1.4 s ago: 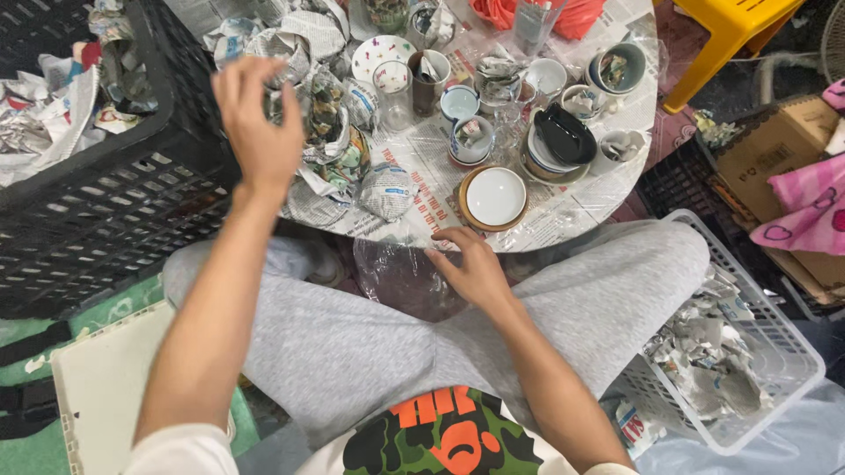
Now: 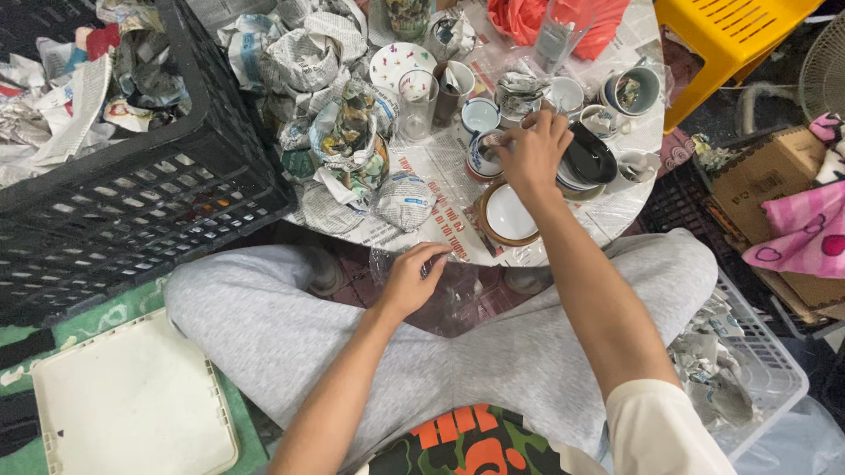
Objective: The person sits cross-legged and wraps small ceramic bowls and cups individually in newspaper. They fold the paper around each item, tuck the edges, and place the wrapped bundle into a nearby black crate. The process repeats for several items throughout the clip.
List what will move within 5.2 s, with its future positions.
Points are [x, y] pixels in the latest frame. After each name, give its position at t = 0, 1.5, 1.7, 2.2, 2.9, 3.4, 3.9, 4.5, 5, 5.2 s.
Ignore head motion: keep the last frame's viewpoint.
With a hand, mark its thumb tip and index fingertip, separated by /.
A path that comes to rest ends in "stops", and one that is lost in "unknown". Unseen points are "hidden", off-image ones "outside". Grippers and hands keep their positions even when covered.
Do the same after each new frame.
newspaper sheet with red SAIGON headline: [494, 142] [446, 261] [451, 260] [442, 251] [442, 246] [450, 249] [453, 261] [454, 276] [461, 283] [460, 285]
left hand: [443, 259]/[448, 248] [425, 245]/[426, 231] [429, 248]/[426, 237] [418, 238]/[413, 219] [419, 240]/[420, 243] [421, 241]/[415, 222] [425, 256]/[418, 212] [405, 244]/[423, 248] [429, 273]/[446, 245] [428, 251]/[442, 243]
right hand: [495, 150]/[503, 141] [461, 263]/[461, 264] [470, 253]/[468, 243] [474, 254]/[473, 226] [497, 220]/[482, 218] [475, 246]/[468, 241] [474, 253]/[472, 240] [476, 252]/[469, 237] [500, 236]/[489, 228] [495, 239]/[482, 227]

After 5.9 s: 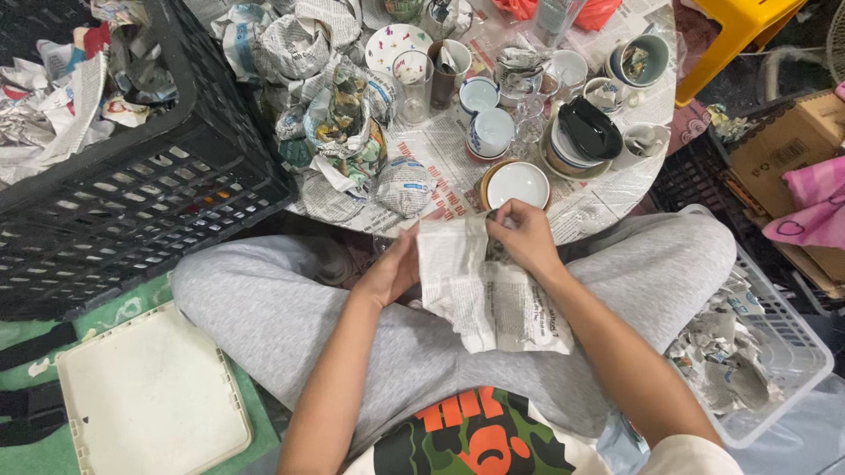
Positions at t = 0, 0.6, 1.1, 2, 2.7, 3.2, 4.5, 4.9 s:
newspaper sheet with red SAIGON headline: [486, 288] [471, 253] [462, 239] [432, 259] [435, 259] [426, 257] [440, 260] [432, 275]
blue and white ceramic cup: [490, 131] [492, 133] [486, 128] [433, 199] [426, 228] hidden hidden [417, 258]
left hand: [404, 231]/[440, 216] [425, 238]/[427, 222] [405, 223]/[419, 218] [382, 219]/[404, 215] [397, 226]/[416, 222] [405, 231]/[409, 223] [413, 244]/[416, 217] [413, 244]/[423, 215]
right hand: [491, 225]/[497, 226] [479, 168]/[478, 159] [483, 149]/[479, 133] [440, 223]/[440, 219] [437, 261]/[422, 245] [430, 263]/[413, 241] [454, 212]/[437, 197] [438, 250]/[417, 234]

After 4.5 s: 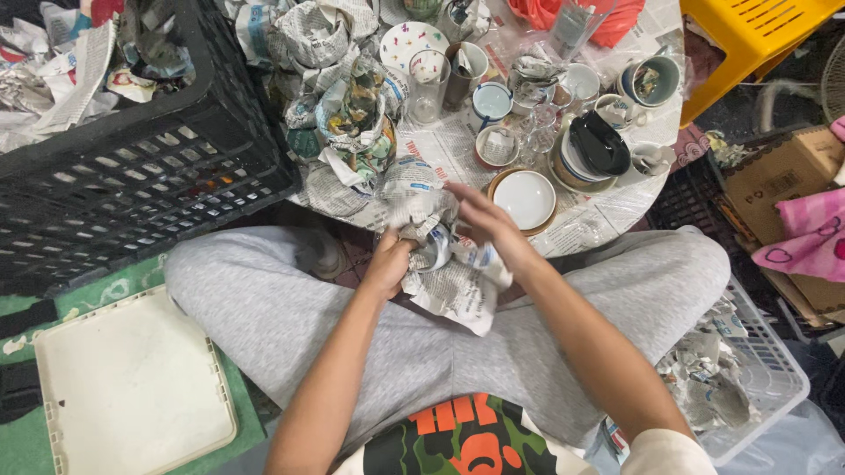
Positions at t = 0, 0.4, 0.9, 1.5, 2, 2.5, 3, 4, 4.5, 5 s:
newspaper sheet with red SAIGON headline: [446, 257] [438, 272] [432, 267] [437, 253] [419, 242] [439, 244] [443, 261] [417, 261] [417, 262] [423, 253]
blue and white ceramic cup: hidden [426, 254] [423, 244] [419, 233] hidden hidden hidden hidden hidden hidden
left hand: [418, 240]/[423, 213] [420, 240]/[431, 212] [412, 227]/[433, 213] [407, 227]/[412, 205] [405, 227]/[411, 203] [433, 239]/[433, 218] [444, 255]/[447, 212] [420, 231]/[421, 216] [427, 235]/[424, 233] [410, 218]/[440, 230]
right hand: [467, 210]/[450, 194] [448, 246]/[428, 230] [430, 245]/[432, 234] [463, 257]/[459, 222] [445, 248]/[433, 236] [444, 240]/[472, 189] [453, 244]/[439, 223] [440, 277]/[420, 254] [435, 286]/[430, 270] [437, 254]/[437, 238]

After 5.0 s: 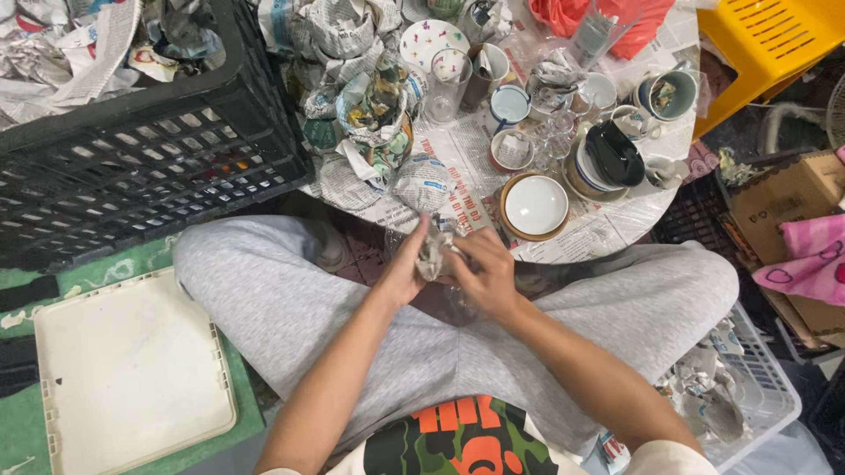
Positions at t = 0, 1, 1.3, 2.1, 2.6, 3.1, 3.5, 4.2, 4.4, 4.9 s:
newspaper sheet with red SAIGON headline: [434, 253] [437, 250] [447, 245] [456, 264] [457, 268] [455, 267] [450, 267] stops
left hand: [423, 217]/[451, 231] [433, 231]/[429, 219] [414, 219]/[454, 225] [432, 238]/[440, 237] [441, 239]/[452, 238] [426, 245]/[449, 242] [431, 240]/[440, 239] [439, 243]/[436, 262] [441, 247]/[439, 266] [434, 241]/[439, 250]
right hand: [449, 255]/[450, 239] [420, 283]/[430, 255] [431, 272]/[447, 266] [478, 235]/[476, 243] [461, 248]/[459, 254] [466, 246]/[471, 262] [462, 247]/[462, 240] [465, 245]/[459, 247] [455, 246]/[462, 260] [455, 247]/[458, 260]

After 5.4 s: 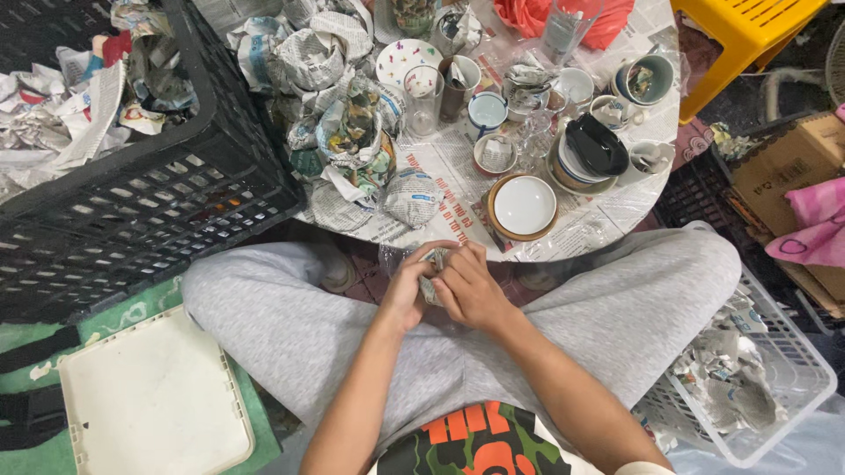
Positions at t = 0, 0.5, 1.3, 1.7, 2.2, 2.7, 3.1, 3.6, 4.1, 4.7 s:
newspaper sheet with red SAIGON headline: [433, 273] [428, 250] outside [276, 3] [279, 11] [294, 26] stops
newspaper sheet with blue print: [495, 153] [495, 153] [495, 153] [495, 153] [495, 153] [495, 153] [480, 151] [481, 159] [479, 154] [442, 260]
left hand: [433, 270]/[454, 246] [410, 219]/[433, 217] outside [257, 4]/outside [246, 10]/outside [274, 13]/outside [426, 126]/[436, 112] [441, 231]/[447, 224] [432, 242]/[430, 214] [429, 251]/[435, 243]
right hand: [435, 281]/[442, 280] [432, 258]/[429, 247] outside [282, 19]/[287, 10] [301, 23]/[295, 8] [441, 66]/[437, 54] [491, 151]/[490, 151] [484, 166]/[483, 159] [486, 152]/[474, 136] [472, 261]/[461, 244]

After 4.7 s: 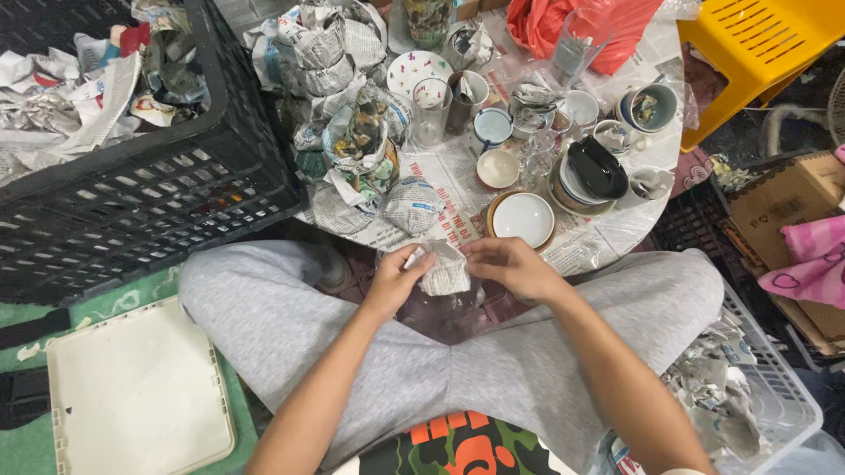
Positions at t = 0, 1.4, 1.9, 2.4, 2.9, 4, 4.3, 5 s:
newspaper sheet with blue print: [444, 268] [433, 260] [447, 260] [432, 256] [425, 258] [447, 255] [429, 260] [415, 260]
red cup with cream interior: [498, 169] [498, 169] [498, 169] [498, 169] [498, 169] [498, 169] [498, 169] [470, 174]
left hand: [432, 258]/[438, 251] [415, 252]/[417, 252] [415, 256]/[411, 241] [405, 252]/[400, 234] [381, 235]/[381, 224] [407, 265]/[422, 262] [425, 275]/[419, 260] [416, 272]/[391, 219]
right hand: [474, 270]/[463, 253] [461, 257]/[458, 247] [480, 248]/[477, 226] [477, 263]/[475, 259] [481, 277]/[467, 257] [486, 248]/[483, 233] [465, 236]/[477, 217] [471, 197]/[466, 191]

